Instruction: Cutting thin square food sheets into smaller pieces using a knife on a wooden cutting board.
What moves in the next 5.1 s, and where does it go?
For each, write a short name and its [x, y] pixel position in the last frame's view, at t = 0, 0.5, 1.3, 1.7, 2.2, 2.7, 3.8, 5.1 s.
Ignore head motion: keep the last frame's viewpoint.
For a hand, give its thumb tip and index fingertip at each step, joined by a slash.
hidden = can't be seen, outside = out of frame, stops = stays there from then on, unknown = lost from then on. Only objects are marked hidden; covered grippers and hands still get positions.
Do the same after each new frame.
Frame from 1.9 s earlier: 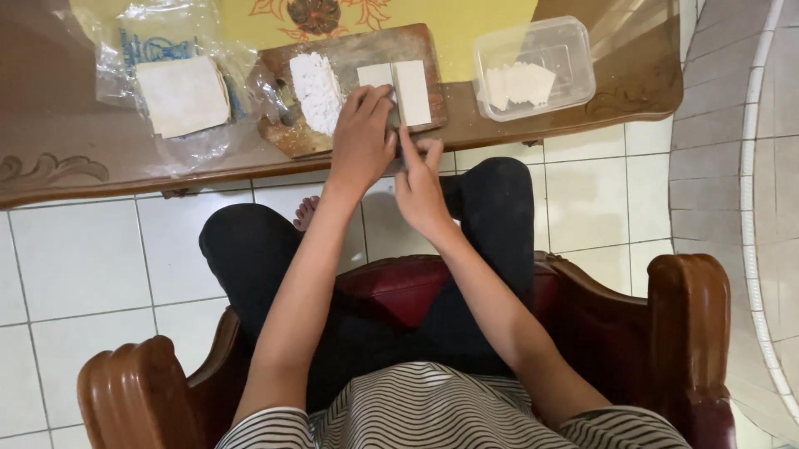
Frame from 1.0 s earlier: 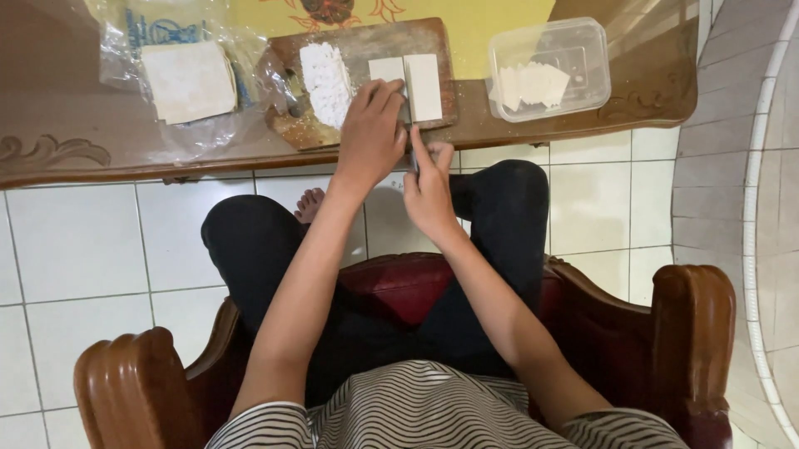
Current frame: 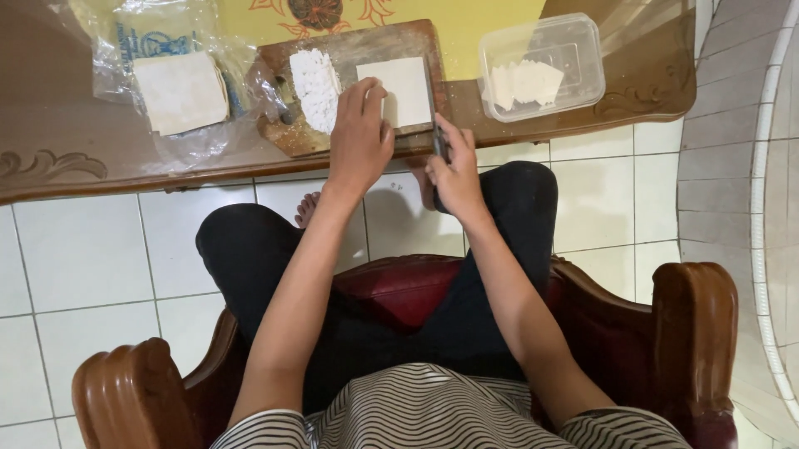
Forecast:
dark-handled kitchen knife: [434, 118] [421, 118] [434, 119] [431, 123] [432, 123] [418, 131] [458, 124] [453, 130]
small stack of thin cream food sheets: [396, 91] [393, 90] [392, 89] [390, 88] [382, 85] [377, 84] [396, 95] [411, 105]
left hand: [383, 122]/[385, 93] [383, 122]/[387, 99] [384, 121]/[387, 99] [385, 113]/[386, 95] [384, 118]/[384, 95] [389, 114]/[381, 87] [398, 127]/[403, 85] [409, 123]/[403, 90]
right hand: [435, 156]/[437, 115] [429, 161]/[423, 118] [439, 160]/[433, 118] [438, 163]/[430, 122] [448, 164]/[434, 125] [435, 171]/[422, 138] [462, 137]/[459, 124] [459, 141]/[452, 127]

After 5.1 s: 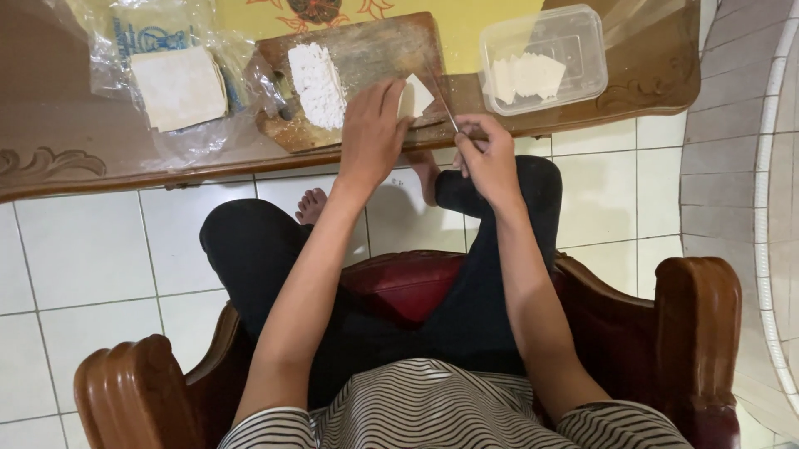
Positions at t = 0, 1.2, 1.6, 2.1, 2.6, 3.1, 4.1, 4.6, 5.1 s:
dark-handled kitchen knife: [453, 123] [414, 134] [427, 135] [437, 121] [408, 130] [435, 112] [437, 108] [399, 122] [434, 119]
left hand: [409, 117]/[403, 84] [392, 133]/[386, 110] [395, 130]/[388, 120] stops
right hand: [460, 135]/[453, 121] [429, 153]/[422, 142] [435, 149]/[429, 137] [446, 134]/[440, 125] [419, 146]/[412, 139] [444, 128]/[439, 121] [446, 123]/[440, 117] [412, 141]/[407, 137] [436, 126]/[431, 120]

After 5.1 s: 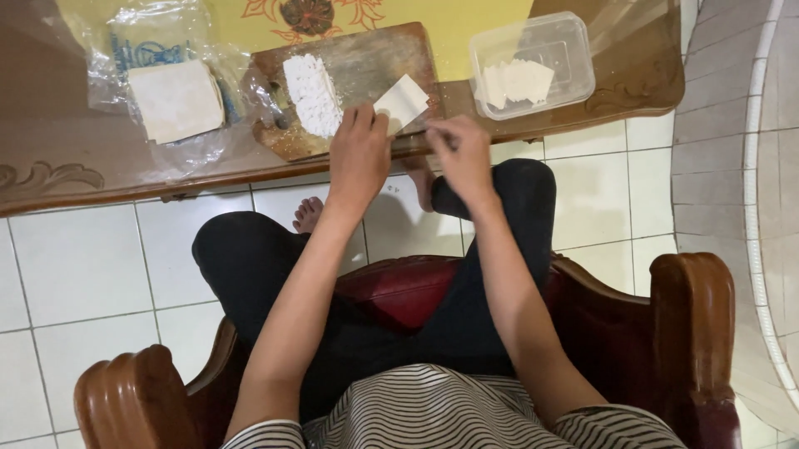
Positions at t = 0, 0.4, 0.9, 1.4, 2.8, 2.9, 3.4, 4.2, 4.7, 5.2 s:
dark-handled kitchen knife: [427, 125] [435, 119] [442, 116] [443, 126] [453, 123] [457, 124] [443, 134] [439, 135] [435, 134] [422, 127]
left hand: [388, 138]/[381, 124] [389, 137]/[381, 124] [387, 140]/[380, 127] [375, 126]/[380, 112] [375, 117]/[387, 112] [376, 118]/[389, 112] [385, 119]/[385, 102] [386, 119]/[381, 100] [385, 119]/[381, 107] [380, 122]/[377, 99]
right hand: [430, 132]/[424, 126] [441, 128]/[436, 121] [450, 131]/[445, 122] [456, 143]/[447, 136] [460, 135]/[453, 133] [464, 133]/[457, 128] [447, 141]/[441, 132] [443, 142]/[437, 131] [441, 142]/[434, 130] [430, 141]/[432, 113]

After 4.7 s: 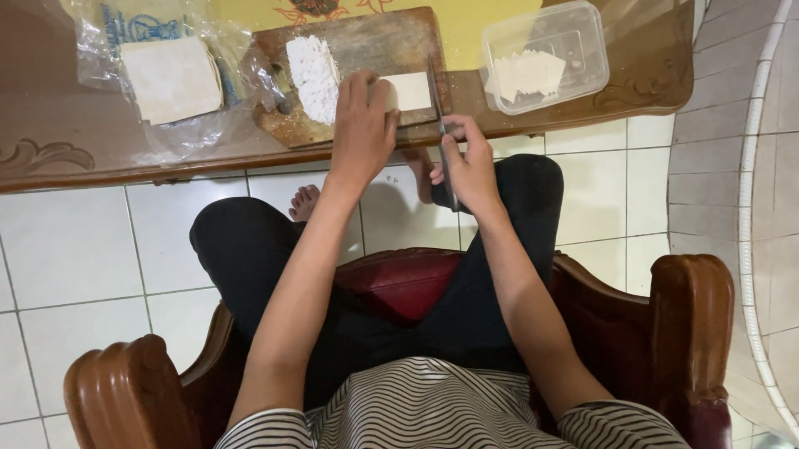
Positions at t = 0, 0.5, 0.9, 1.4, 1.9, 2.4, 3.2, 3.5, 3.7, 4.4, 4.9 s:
dark-handled kitchen knife: [442, 126] [429, 118] [400, 114] stops
left hand: [391, 108]/[387, 95] [385, 111]/[384, 87] [393, 134]/[389, 100] [392, 124]/[388, 92] [391, 128]/[390, 93] [390, 126]/[390, 92] [394, 127]/[391, 103] [392, 126]/[392, 103] [392, 124]/[393, 103] [389, 129]/[393, 96] [384, 134]/[391, 99]
right hand: [447, 135]/[441, 122] [438, 133]/[440, 104] [414, 145]/[408, 119] [411, 145]/[406, 119] [409, 148]/[401, 119] [405, 148]/[402, 114] [406, 146]/[402, 115] [406, 138]/[400, 109] [405, 133]/[398, 104] [404, 124]/[398, 97] [406, 146]/[401, 118]

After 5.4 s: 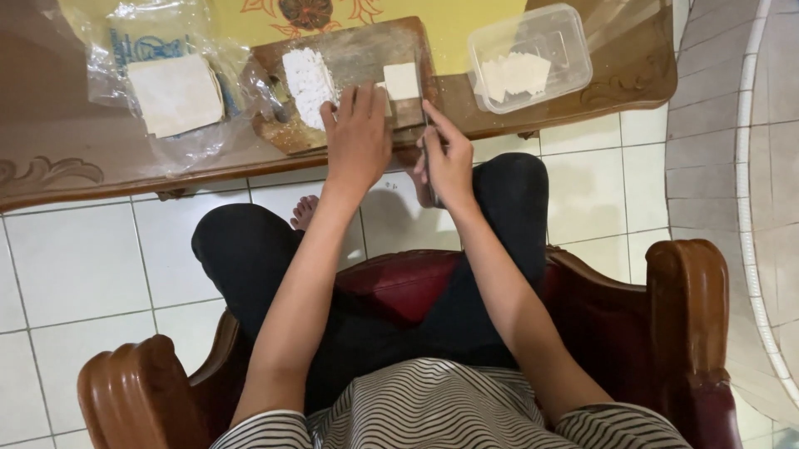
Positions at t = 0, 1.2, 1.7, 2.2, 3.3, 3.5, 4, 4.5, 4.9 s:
dark-handled kitchen knife: [423, 115] [436, 120] [437, 118] [432, 121] [454, 118] [443, 123] [400, 127] [372, 132] [378, 131]
small stack of thin cream food sheets: [395, 85] [400, 84] [408, 95] [411, 101] [409, 113] [403, 117] [282, 63] [270, 67] [285, 64]
left hand: [384, 129]/[380, 95] [398, 106]/[388, 67] [399, 117]/[406, 75] [405, 118]/[407, 85] [395, 128]/[416, 82] [386, 131]/[415, 98] [283, 70]/[262, 49] [244, 71]/[238, 35] [257, 78]/[263, 34]
right hand: [432, 130]/[424, 104] [441, 128]/[433, 111] [444, 131]/[435, 114] [442, 136]/[434, 115] [453, 126]/[456, 103] [441, 132]/[454, 100] [398, 144]/[403, 108] [372, 147]/[371, 113] [376, 144]/[375, 110]

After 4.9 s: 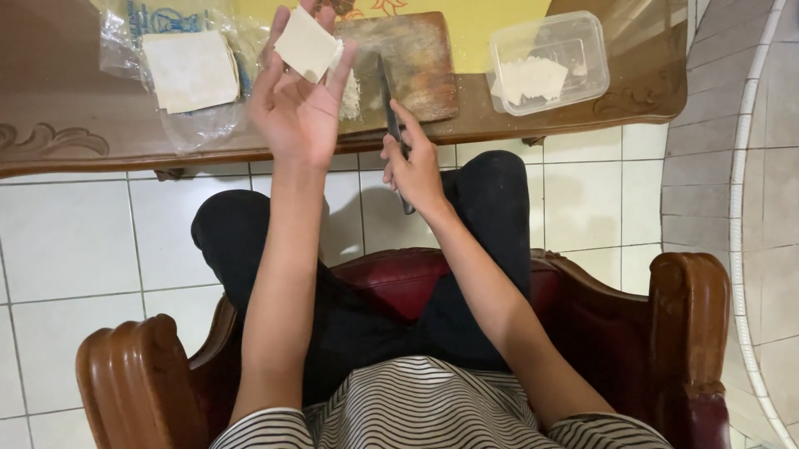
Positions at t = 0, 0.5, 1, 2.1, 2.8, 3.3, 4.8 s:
dark-handled kitchen knife: [392, 122] [401, 119] [391, 113] [318, 119] [320, 115] stops
small stack of thin cream food sheets: [307, 45] [303, 46] [299, 58] [237, 84] [254, 85] [240, 87] [263, 83]
left hand: [278, 56]/[286, 13] [273, 65]/[276, 14] [282, 70]/[278, 28] [240, 89]/[220, 58] [253, 90]/[235, 59] [241, 89]/[224, 60] [265, 88]/[247, 57]
right hand: [389, 136]/[390, 101] [395, 134]/[400, 97] [388, 129]/[392, 88] [319, 146]/[321, 106] [326, 144]/[324, 101] [329, 140]/[330, 96] [323, 127]/[323, 85]

